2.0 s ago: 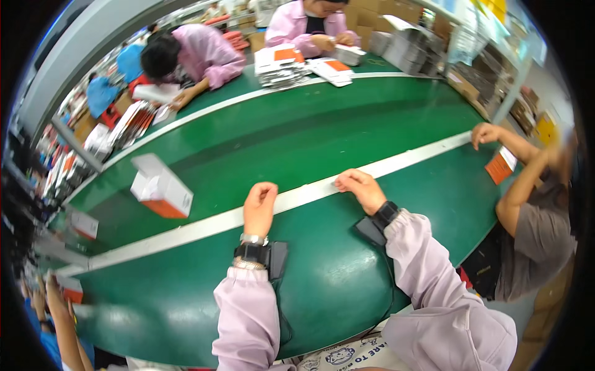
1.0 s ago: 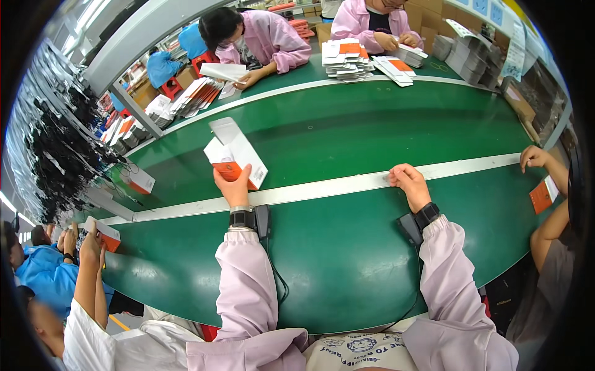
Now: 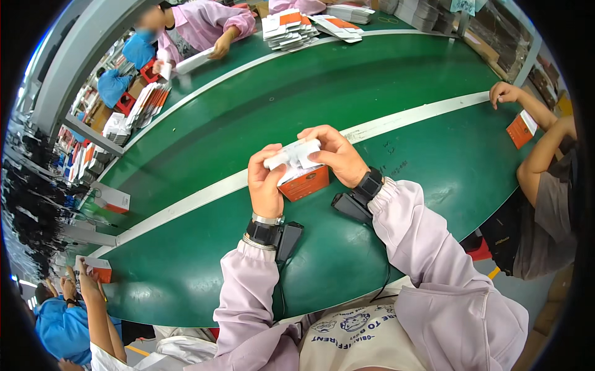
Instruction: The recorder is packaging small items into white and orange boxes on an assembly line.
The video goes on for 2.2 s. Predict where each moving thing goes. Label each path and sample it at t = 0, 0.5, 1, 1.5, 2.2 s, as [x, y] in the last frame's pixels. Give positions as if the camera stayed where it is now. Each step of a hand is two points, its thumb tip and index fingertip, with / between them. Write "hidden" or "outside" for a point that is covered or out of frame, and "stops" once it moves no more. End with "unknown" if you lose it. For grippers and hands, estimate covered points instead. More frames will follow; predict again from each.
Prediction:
white and orange box: [300, 173] [301, 170] [303, 173] [303, 175] [411, 103]
left hand: [279, 166]/[271, 146] [291, 175]/[284, 154] [289, 178]/[284, 159] [285, 175]/[290, 165] [234, 164]/[235, 157]
right hand: [312, 156]/[304, 137] [310, 181]/[307, 154] [314, 185]/[311, 175] [313, 187]/[313, 176] [420, 103]/[430, 98]

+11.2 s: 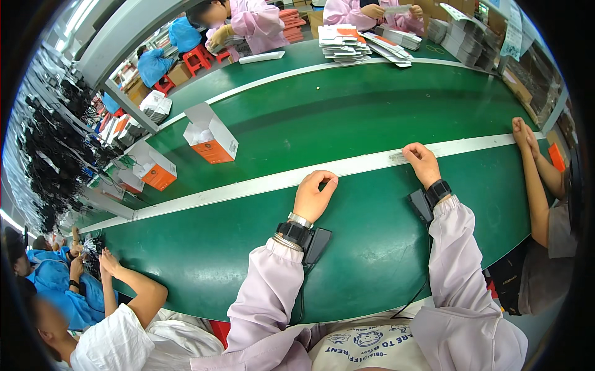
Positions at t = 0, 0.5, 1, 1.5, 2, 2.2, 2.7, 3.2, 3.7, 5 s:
white and orange box: [212, 140] [212, 140] [212, 140] [221, 136] [219, 140] [252, 148] [315, 189] [317, 198] [311, 196] [420, 162]

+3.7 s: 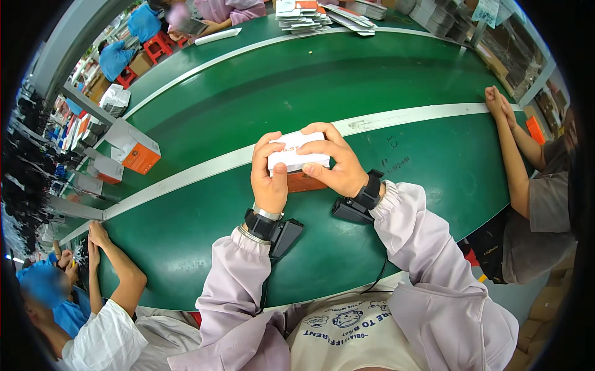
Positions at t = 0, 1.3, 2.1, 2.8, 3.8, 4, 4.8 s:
white and orange box: [299, 160] [526, 120] stops
white and orange box: [136, 150] [139, 149] [153, 156] [279, 174] [262, 186] [259, 186] [408, 131]
left hand: [291, 161]/[281, 144] [141, 162]/[134, 171] [141, 161]/[146, 155] [262, 175]/[250, 156] [239, 179]/[253, 158] [240, 176]/[249, 160] [161, 188]/[166, 183]
right hand: [306, 175]/[302, 154] [348, 139]/[349, 133] [328, 142]/[328, 145] [295, 159]/[293, 136] [278, 192]/[270, 172] [276, 193]/[264, 179] [412, 136]/[418, 124]

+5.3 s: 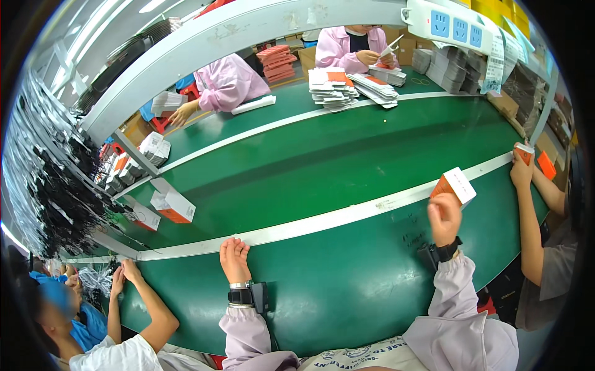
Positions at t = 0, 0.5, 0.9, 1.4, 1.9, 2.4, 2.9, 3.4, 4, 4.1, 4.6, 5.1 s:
white and orange box: [175, 206] [175, 206] [175, 206] [175, 206] [175, 206] [175, 206] [175, 206] [175, 206] [175, 206] [175, 206] [175, 206] [210, 198]
left hand: [231, 242]/[232, 239] [230, 244]/[234, 250] [226, 242]/[229, 254] [229, 243]/[226, 244] [200, 259]/[188, 263] [188, 264]/[175, 265] [185, 271]/[170, 275] [185, 271]/[170, 276] [185, 272]/[167, 279] unknown
right hand: [433, 206]/[438, 200] [408, 204]/[418, 216] [415, 196]/[423, 209] [450, 186]/[446, 197] [471, 184]/[474, 183] [472, 189]/[475, 184] [474, 196]/[476, 189] [475, 195]/[480, 188] [478, 195]/[487, 191] [477, 195]/[486, 191] [475, 195]/[480, 190] [465, 198]/[465, 195]

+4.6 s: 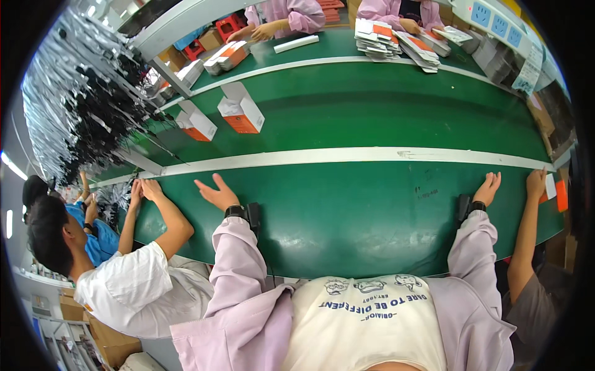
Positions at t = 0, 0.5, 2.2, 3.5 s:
white and orange box: [242, 113] [242, 114] [366, 179] [419, 152]
left hand: [215, 173]/[195, 180] [251, 119]/[235, 113] [351, 169]/[348, 152] [274, 147]/[276, 143]
right hand: [492, 173]/[499, 171] [483, 172]/[483, 169] [374, 173]/[374, 158] [423, 161]/[429, 155]

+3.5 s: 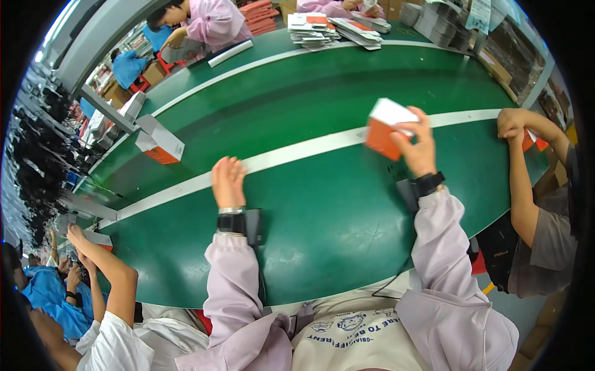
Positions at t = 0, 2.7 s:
right hand: [397, 138]/[402, 129] [385, 139]/[385, 140]

